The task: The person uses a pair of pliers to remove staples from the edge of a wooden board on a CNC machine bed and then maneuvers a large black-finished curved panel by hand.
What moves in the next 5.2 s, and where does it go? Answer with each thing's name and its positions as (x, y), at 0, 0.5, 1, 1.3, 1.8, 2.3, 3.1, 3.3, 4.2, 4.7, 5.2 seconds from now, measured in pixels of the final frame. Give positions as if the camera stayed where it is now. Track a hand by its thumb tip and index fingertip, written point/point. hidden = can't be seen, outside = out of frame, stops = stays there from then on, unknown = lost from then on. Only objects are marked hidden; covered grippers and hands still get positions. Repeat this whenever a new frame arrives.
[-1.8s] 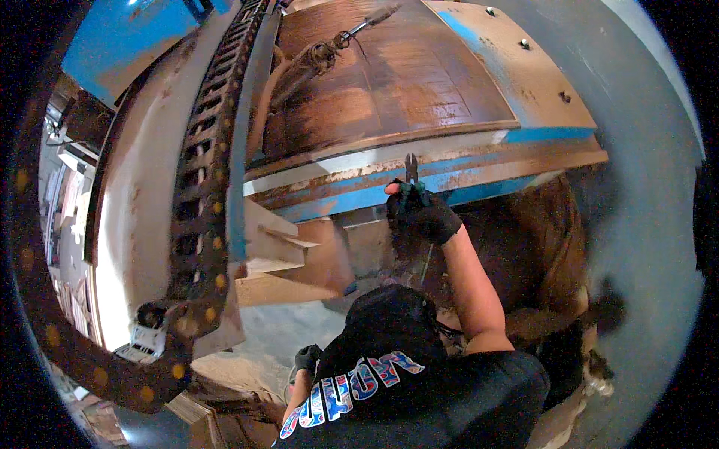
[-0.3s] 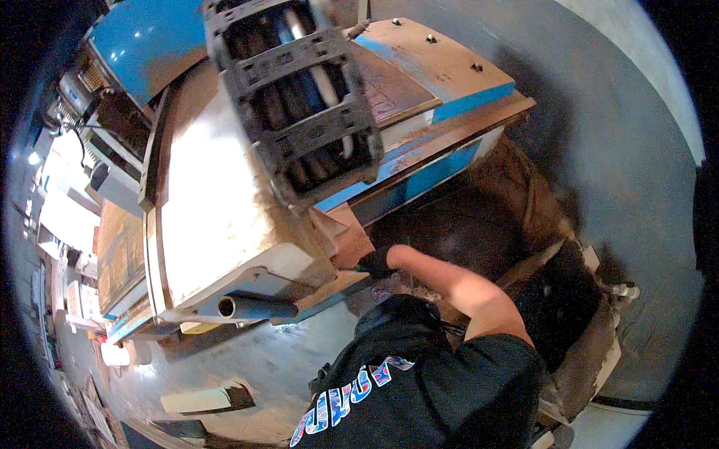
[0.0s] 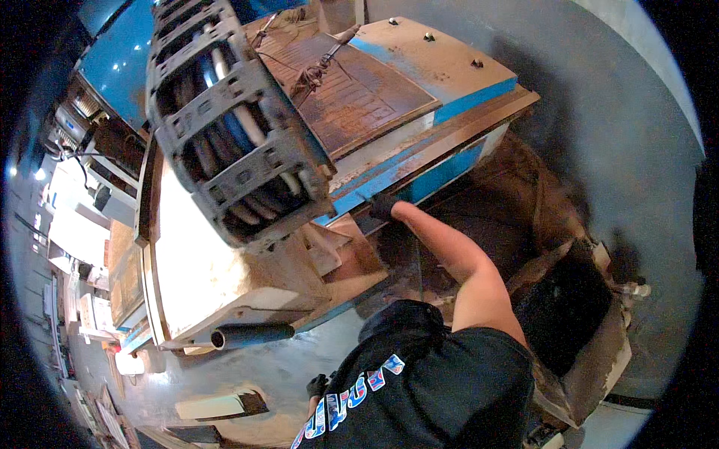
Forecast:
green-handled pliers: (368, 202) (349, 153) (363, 145) (348, 154) (394, 132) (383, 139) (388, 144) (405, 126) (404, 128) (408, 123) (416, 123)
left hand: (333, 378)/(332, 379) (334, 381)/(334, 382) (339, 377)/(340, 378) (351, 380)/(352, 380) (359, 383)/(357, 383) (352, 374)/(348, 372) unknown
right hand: (372, 215)/(371, 201) (350, 163)/(351, 151) (366, 150)/(369, 145) (354, 160)/(351, 156) (395, 137)/(397, 131) (386, 146)/(386, 137) (391, 150)/(387, 142) (400, 130)/(401, 123) (406, 133)/(408, 127) (407, 125)/(410, 121) (417, 124)/(417, 119)

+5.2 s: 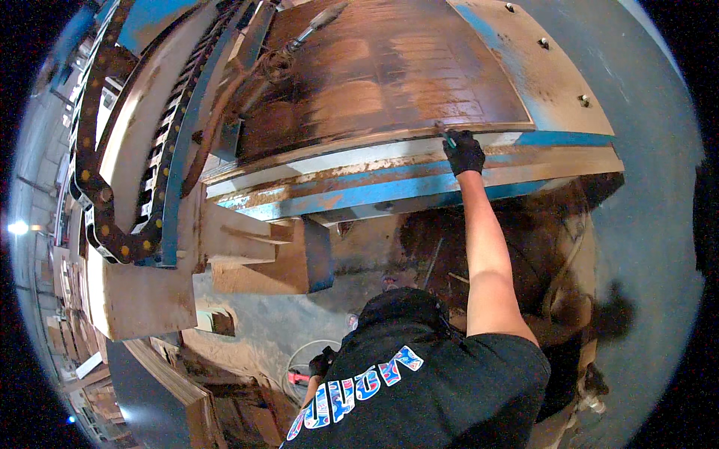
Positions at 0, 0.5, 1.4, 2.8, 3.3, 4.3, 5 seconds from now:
green-handled pliers: (448, 138) (449, 147) (367, 142) (338, 159) (376, 148) (359, 154) (364, 159)
right hand: (447, 140)/(453, 133) (452, 139)/(445, 144) (367, 147)/(376, 147) (342, 168)/(345, 159) (367, 159)/(375, 155) (372, 154)/(358, 158) (369, 165)/(368, 167)

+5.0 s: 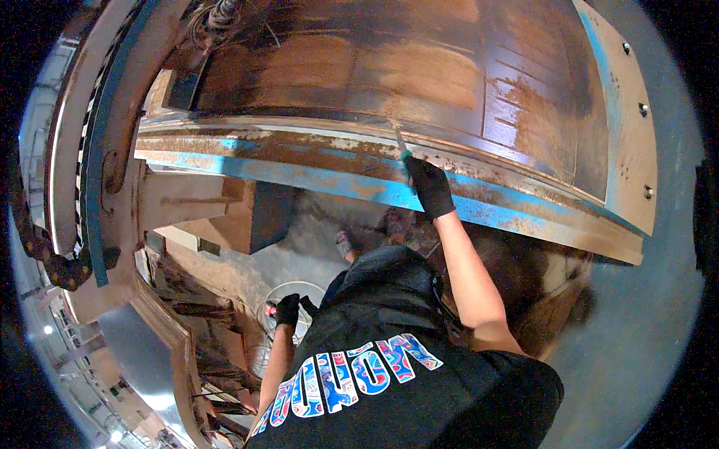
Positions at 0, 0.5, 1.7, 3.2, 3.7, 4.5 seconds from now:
green-handled pliers: (403, 150) (416, 140) (417, 135) (423, 130) (421, 132) (432, 126)
left hand: (299, 301)/(299, 296) (304, 289)/(305, 287) (303, 292)/(306, 287) (310, 288)/(311, 282) (314, 286)/(313, 280) (311, 281)/(314, 280)
right hand: (406, 163)/(404, 161) (417, 151)/(428, 152) (426, 151)/(432, 130) (431, 157)/(434, 133) (431, 151)/(431, 127) (435, 148)/(429, 129)

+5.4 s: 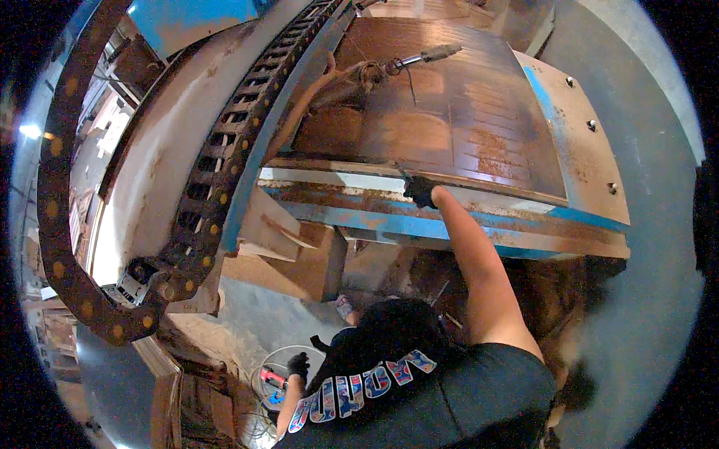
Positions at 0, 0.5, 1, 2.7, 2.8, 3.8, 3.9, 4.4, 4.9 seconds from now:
green-handled pliers: (407, 178) (418, 207) (444, 217) (488, 191) (488, 190) (488, 192) (488, 192) (490, 195) (492, 198)
left hand: (305, 355)/(306, 354) (323, 380)/(322, 377) (307, 360)/(307, 354) (444, 200)/(448, 179) stops
right hand: (408, 196)/(405, 191) (414, 226)/(416, 214) (450, 229)/(459, 208) (497, 203)/(500, 188) (497, 203)/(500, 188) (491, 213)/(492, 188) (491, 214)/(490, 186) (480, 214)/(492, 186) (489, 216)/(486, 204)

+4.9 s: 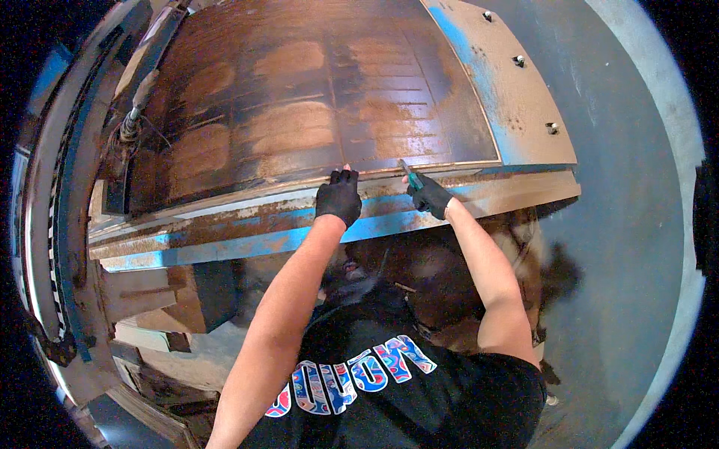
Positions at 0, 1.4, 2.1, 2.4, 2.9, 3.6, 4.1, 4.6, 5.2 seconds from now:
green-handled pliers: (410, 175) (414, 188) (419, 206) (423, 207) (476, 174) (492, 160) stops
right hand: (411, 198)/(405, 184) (407, 203)/(405, 187) (411, 214)/(414, 209) (417, 210)/(418, 212) (472, 192)/(483, 170) (497, 172)/(502, 160) stops

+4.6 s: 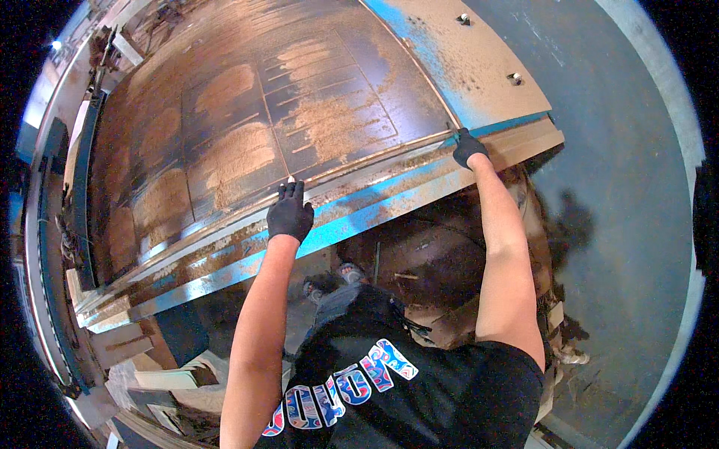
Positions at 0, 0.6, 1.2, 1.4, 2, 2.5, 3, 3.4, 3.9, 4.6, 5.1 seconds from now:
right hand: (461, 147)/(461, 128) (456, 146)/(460, 132) (457, 149)/(463, 134) (456, 152)/(462, 135) (463, 150)/(459, 146) (456, 141)/(463, 132) (447, 146)/(450, 142) (466, 151)/(474, 133) (459, 143)/(465, 133) (455, 150)/(462, 129) (455, 152)/(457, 136)

